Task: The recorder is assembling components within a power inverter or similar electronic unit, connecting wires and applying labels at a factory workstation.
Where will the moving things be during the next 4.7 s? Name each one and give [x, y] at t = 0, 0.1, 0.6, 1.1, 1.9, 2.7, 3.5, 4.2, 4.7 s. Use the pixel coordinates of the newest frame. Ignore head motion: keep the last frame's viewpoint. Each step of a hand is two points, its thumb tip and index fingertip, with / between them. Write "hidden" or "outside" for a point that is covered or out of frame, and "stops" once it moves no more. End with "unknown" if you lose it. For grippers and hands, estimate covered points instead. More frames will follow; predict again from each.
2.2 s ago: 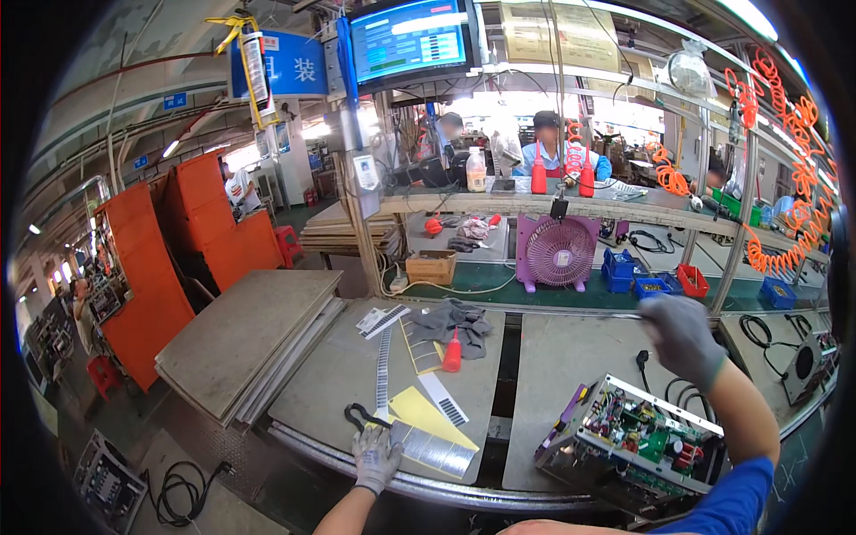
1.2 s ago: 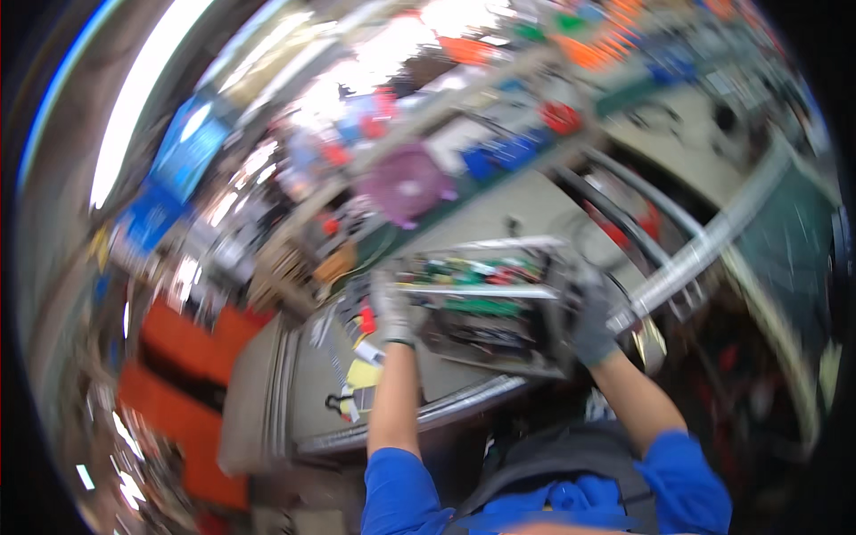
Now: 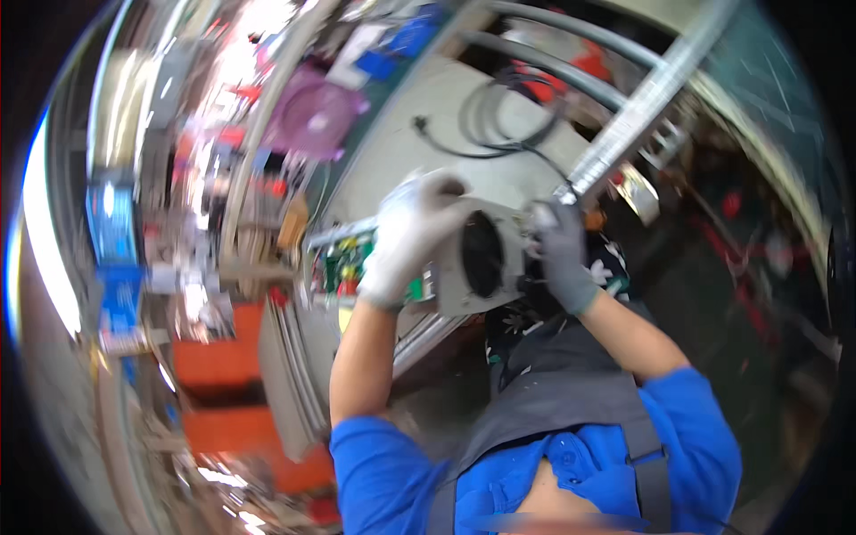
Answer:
open inverter unit with power cord: [435, 261] [401, 258] [408, 248] [408, 248] [408, 248] [408, 248] [403, 248] [438, 238] [432, 238]
metal tweezers: hidden hidden [379, 320] hidden hidden hidden [474, 200] [445, 225] [437, 229]
small barcode sticker: hidden hidden hidden hidden hidden hidden [469, 182] [426, 229] [418, 232]
left hand: [464, 207]/[454, 189] [471, 173]/[464, 158] [392, 313]/[372, 305] [390, 309]/[374, 301] [392, 306]/[377, 299] [387, 304]/[367, 295] [319, 266]/[296, 263] [451, 256]/[417, 226] [437, 254]/[423, 245]
right hand: [527, 220]/[518, 219] [529, 277]/[520, 271] [382, 325]/[388, 317] [371, 295]/[375, 289] [371, 291]/[375, 284] [361, 370]/[361, 365] [482, 204]/[473, 206] [464, 226]/[456, 222] [456, 230]/[453, 226]

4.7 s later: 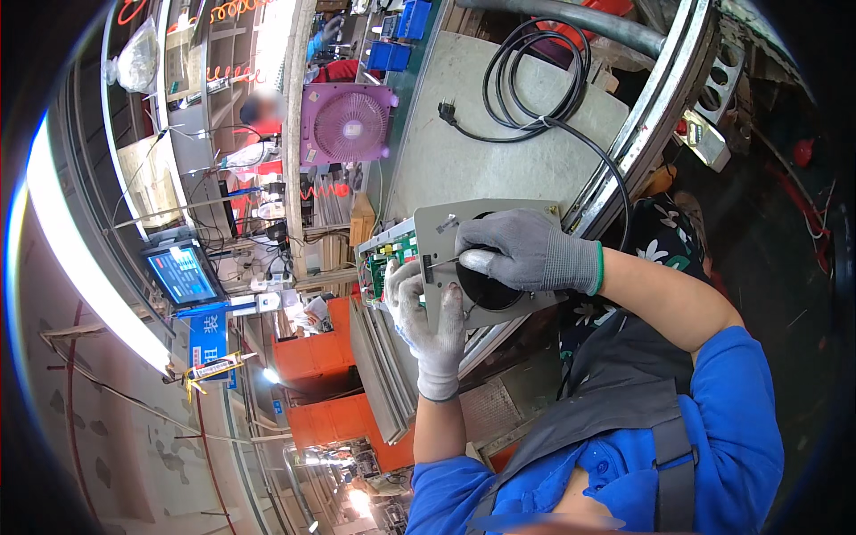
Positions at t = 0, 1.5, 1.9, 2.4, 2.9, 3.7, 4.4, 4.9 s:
open inverter unit with power cord: [452, 265] [440, 249] stops
sheet of silver labels: [439, 338] [439, 338] [450, 331] [460, 320] [471, 309] [480, 305] [446, 319] [446, 319]
metal tweezers: [448, 261] [498, 353] [474, 332] [457, 317] [446, 308] [445, 312] [432, 333] [431, 333]
left hand: [453, 288]/[438, 280] [391, 354]/[396, 348] [465, 327]/[454, 322] [466, 320]/[455, 318] [448, 314]/[442, 316] [447, 314]/[444, 316] [410, 361]/[404, 359] [416, 346]/[383, 349]
right hand: [467, 260]/[469, 250] [515, 354]/[507, 346] [486, 346]/[487, 334] [450, 309]/[453, 303] [449, 309]/[450, 303] [450, 310]/[451, 304] [426, 339]/[441, 337] [473, 309]/[454, 300]

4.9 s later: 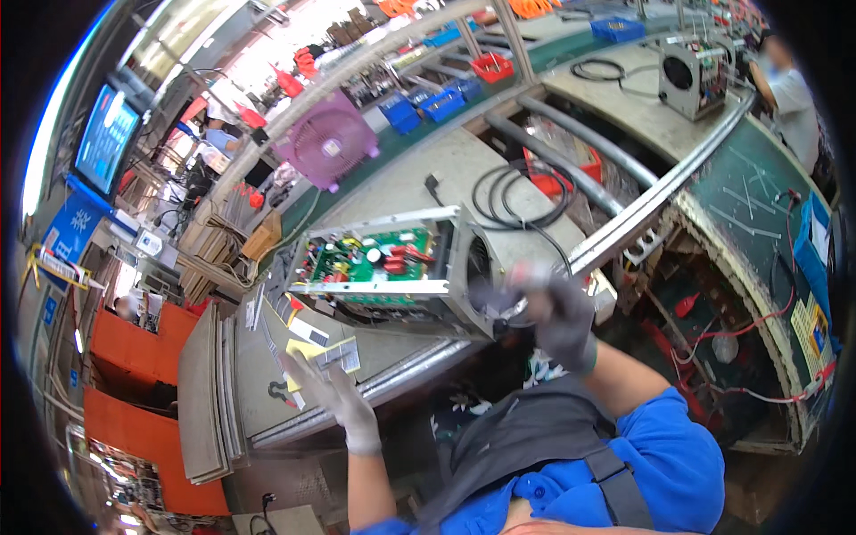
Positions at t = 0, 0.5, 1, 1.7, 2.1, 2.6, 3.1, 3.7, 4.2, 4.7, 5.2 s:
open inverter unit with power cord: [399, 272] [380, 285] [396, 268] [398, 273] [349, 259] [315, 251] [315, 253] [318, 252] [321, 252] [334, 255] [360, 275]
silver specification label: [492, 293] [430, 311] [430, 332] [521, 288] [439, 280] [364, 277] [358, 279] [359, 278] [361, 278] [403, 307] [403, 307]
left hand: [336, 362]/[284, 354] [280, 249]/[273, 247] [422, 349]/[418, 344] [411, 315]/[399, 307] [294, 275]/[309, 256] [256, 257]/[271, 239] [257, 258]/[271, 241] [257, 258]/[273, 241] [261, 258]/[278, 240] [270, 266]/[287, 247] [309, 301]/[315, 285]
right hand: [524, 295]/[510, 283] [446, 307]/[431, 309] [484, 302]/[479, 261] [545, 284]/[538, 278] [467, 259]/[460, 261] [389, 257]/[390, 256] [384, 255]/[384, 252] [384, 253]/[386, 251] [384, 257]/[388, 250] [421, 224]/[434, 215] [416, 343]/[429, 278]

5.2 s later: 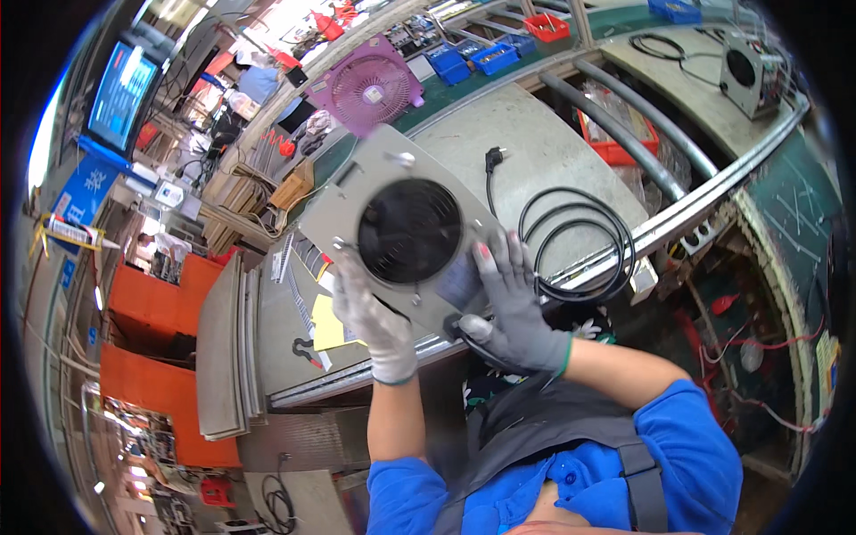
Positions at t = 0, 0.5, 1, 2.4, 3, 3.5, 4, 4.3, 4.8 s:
open inverter unit with power cord: [401, 234] [413, 230] [438, 195] [508, 208] [493, 233] [459, 231] [459, 231] [449, 234] [440, 231]
red glue bottle: [324, 250] [324, 250] [324, 250] [324, 250] [313, 276] [495, 264] [723, 133] [413, 159] [374, 206]
left hand: [345, 264]/[352, 245] [361, 247]/[375, 250] [497, 249]/[482, 240] [345, 288]/[326, 285] [313, 281]/[306, 278] [486, 326]/[478, 286] [353, 255]/[342, 244] [396, 242]/[369, 225] [395, 244]/[363, 223]
right hand: [463, 315]/[483, 243] [554, 260]/[546, 251] [499, 225]/[505, 172] [614, 224]/[604, 225] [605, 254]/[603, 220] [499, 310]/[501, 258] [716, 123]/[721, 103] [406, 168]/[413, 137] [367, 210]/[370, 194]

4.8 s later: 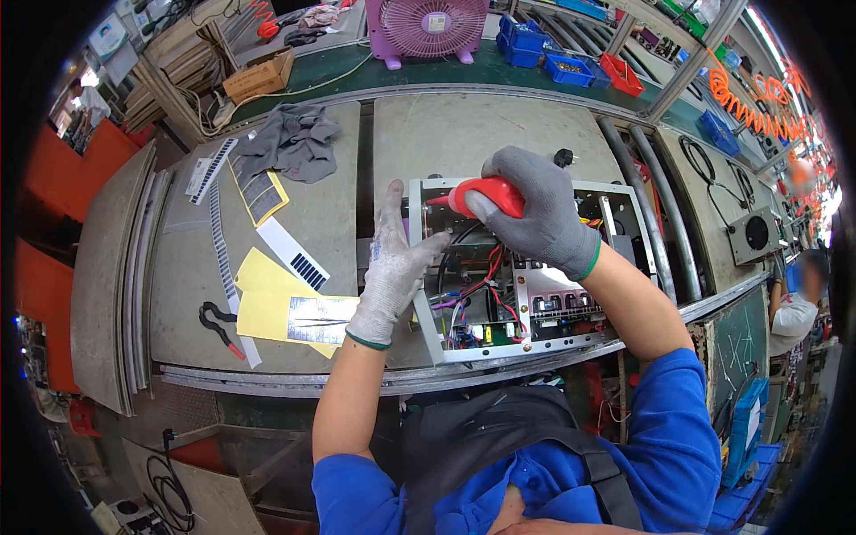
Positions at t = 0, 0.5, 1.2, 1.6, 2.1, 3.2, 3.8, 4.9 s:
open inverter unit with power cord: [528, 267] [535, 268] [554, 269] [556, 286] [543, 284] [550, 281] [543, 281] [549, 286]
red glue bottle: [484, 199] [490, 206] [526, 219] [557, 219] [517, 220] [527, 246] [610, 168] [548, 150]
left hand: [440, 240]/[393, 184] [448, 242]/[403, 180] [455, 240]/[422, 181] [460, 281]/[427, 222] [466, 295]/[428, 232] [481, 288]/[440, 224] [457, 279]/[420, 216] [469, 291]/[414, 243]
right hand: [471, 200]/[490, 179] [471, 204]/[489, 188] [494, 213]/[513, 198] [531, 218]/[546, 192] [495, 249]/[503, 224] [502, 268]/[498, 250] [644, 158]/[622, 162] [544, 191]/[559, 181]

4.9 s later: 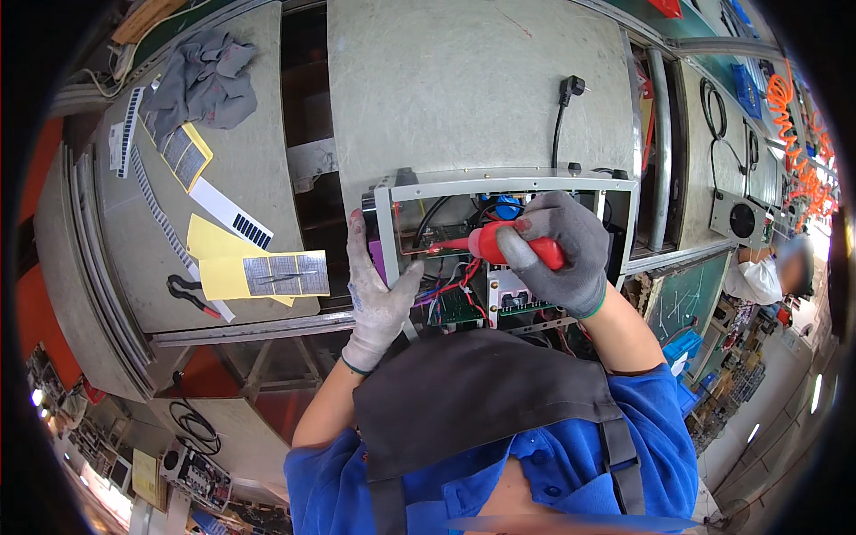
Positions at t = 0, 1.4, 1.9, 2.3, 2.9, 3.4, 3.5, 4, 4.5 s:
open inverter unit with power cord: [498, 254] [496, 252] [495, 254] [519, 253] [510, 250] [517, 245] [519, 242] [516, 239] [511, 243]
red glue bottle: [511, 245] [461, 237] [601, 234] [644, 251] [610, 249] [574, 271] [573, 272] [587, 271] [617, 267]
left hand: [413, 268]/[354, 216] [415, 270]/[360, 216] [406, 267]/[350, 218] [514, 217]/[528, 148] [500, 209]/[516, 157] [498, 212]/[514, 150] [497, 212]/[513, 152] [492, 210]/[509, 143] [501, 214]/[518, 147]
right hand: [500, 233]/[522, 232] [448, 240]/[461, 224] [606, 230]/[625, 216] [635, 249]/[659, 249] [594, 247]/[621, 246] [555, 282]/[580, 282] [555, 284]/[581, 284] [577, 267]/[595, 265] [610, 258]/[627, 262]

